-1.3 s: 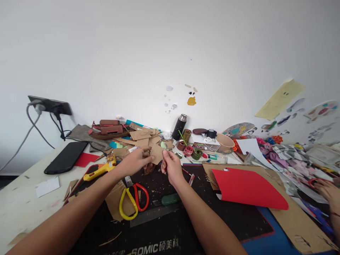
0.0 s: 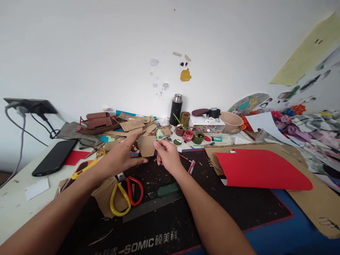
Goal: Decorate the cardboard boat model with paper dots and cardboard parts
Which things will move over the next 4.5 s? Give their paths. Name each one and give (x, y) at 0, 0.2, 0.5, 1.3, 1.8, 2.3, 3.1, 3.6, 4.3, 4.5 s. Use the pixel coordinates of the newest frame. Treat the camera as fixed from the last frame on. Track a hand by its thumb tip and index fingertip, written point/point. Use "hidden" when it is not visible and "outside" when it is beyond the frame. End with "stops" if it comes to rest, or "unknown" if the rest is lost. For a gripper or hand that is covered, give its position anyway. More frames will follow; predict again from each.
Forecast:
small cardboard cutout: (147, 146) (146, 147) (120, 119) (102, 113) (119, 121) (149, 146) (141, 138) (157, 164) (158, 169) (158, 169)
left hand: (148, 159)/(145, 133) (146, 158)/(144, 137) (130, 130)/(120, 116) (108, 117)/(103, 112) (128, 130)/(119, 116) (151, 156)/(148, 135) (142, 147)/(137, 129) (156, 172)/(159, 154) (156, 178)/(158, 161) (157, 178)/(159, 162)
right hand: (153, 141)/(154, 149) (152, 142)/(154, 150) (157, 137)/(157, 145) (163, 134)/(161, 142) (162, 134)/(161, 143) (151, 142)/(155, 151) (170, 143)/(169, 151) (165, 165)/(167, 173) (180, 126)/(185, 121) (177, 126)/(182, 124)

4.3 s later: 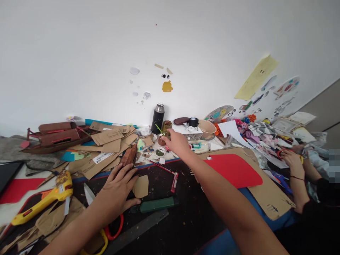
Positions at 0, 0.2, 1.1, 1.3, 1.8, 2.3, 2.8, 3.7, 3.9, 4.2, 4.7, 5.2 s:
green paintbrush: (160, 130) (160, 130) (177, 130) (174, 131) (165, 136) stops
right hand: (163, 137)/(167, 132) (159, 137)/(164, 134) (173, 132)/(174, 136) (171, 134)/(172, 138) (164, 139)/(166, 141) (173, 133)/(174, 133) (176, 137)/(176, 137) (175, 140)/(178, 142) (176, 139)/(177, 141) (176, 138)/(177, 138) (177, 134)/(176, 135) (172, 134)/(172, 136)

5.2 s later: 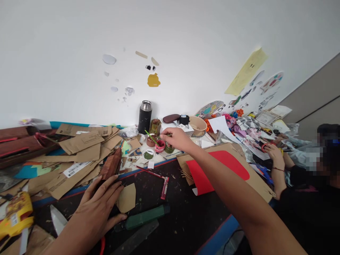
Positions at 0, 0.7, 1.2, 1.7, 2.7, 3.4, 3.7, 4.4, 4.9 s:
small cardboard cutout: (126, 198) (126, 198) (126, 198) (129, 195) (137, 190) stops
green paintbrush with brown tip: (168, 135) (168, 136) (174, 135) (168, 173) (172, 181) (163, 185) (159, 185) (159, 182) (159, 182)
left hand: (126, 214)/(126, 188) (129, 209)/(127, 187) (124, 211)/(126, 186) (124, 204)/(127, 183) (132, 200)/(134, 181) (130, 199)/(133, 180) stops
right hand: (161, 136)/(160, 138) (162, 135)/(161, 139) (171, 130)/(171, 137) (174, 161)/(171, 171) (175, 172)/(172, 182) (164, 178)/(162, 188) (162, 178)/(159, 188) (160, 176)/(158, 186) (160, 175)/(158, 185)

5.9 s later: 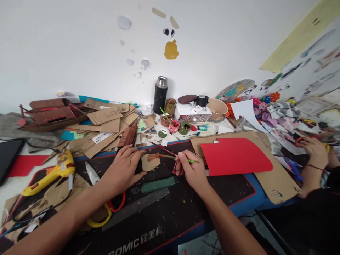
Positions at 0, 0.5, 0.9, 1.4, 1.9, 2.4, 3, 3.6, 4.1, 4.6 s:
green paintbrush with brown tip: (177, 158) (171, 158) (178, 159) (180, 167) (177, 161) (180, 164) (179, 167) (179, 166) (179, 167) (182, 165)
right hand: (179, 152)/(176, 162) (172, 152)/(170, 162) (180, 152)/(177, 163) (181, 161)/(179, 172) (178, 156)/(175, 166) (183, 158)/(179, 169) (181, 160)/(178, 172) (181, 160)/(178, 171) (181, 159)/(178, 171) (185, 158)/(182, 170)

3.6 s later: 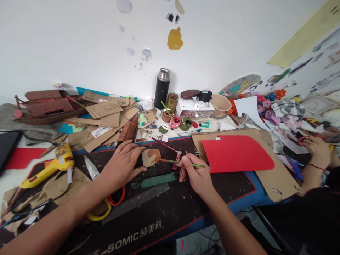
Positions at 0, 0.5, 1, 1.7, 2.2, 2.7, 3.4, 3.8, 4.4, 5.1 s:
green paintbrush with brown tip: (180, 163) (180, 163) (183, 162) (182, 162) (180, 158) (177, 158) (171, 158) (182, 159) (178, 162) (181, 153)
right hand: (182, 156)/(179, 168) (183, 156)/(179, 168) (187, 155)/(183, 167) (182, 154)/(179, 167) (180, 151)/(177, 163) (178, 150)/(175, 162) (171, 151)/(169, 162) (184, 152)/(181, 164) (180, 153)/(177, 165) (185, 145)/(181, 157)

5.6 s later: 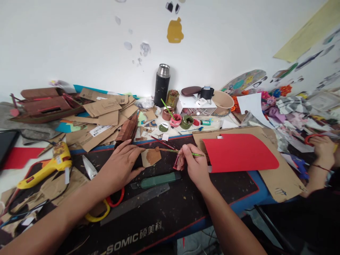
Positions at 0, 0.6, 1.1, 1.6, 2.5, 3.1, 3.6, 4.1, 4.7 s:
green paintbrush with brown tip: (180, 152) (171, 151) (172, 153) (171, 157) (169, 164) (170, 165) (170, 164) (177, 163) (175, 157)
right hand: (183, 144)/(180, 156) (173, 143)/(170, 155) (174, 145)/(173, 156) (172, 148)/(170, 160) (171, 154)/(170, 167) (173, 155)/(172, 167) (175, 155)/(173, 168) (182, 153)/(180, 165) (178, 148)/(176, 159)

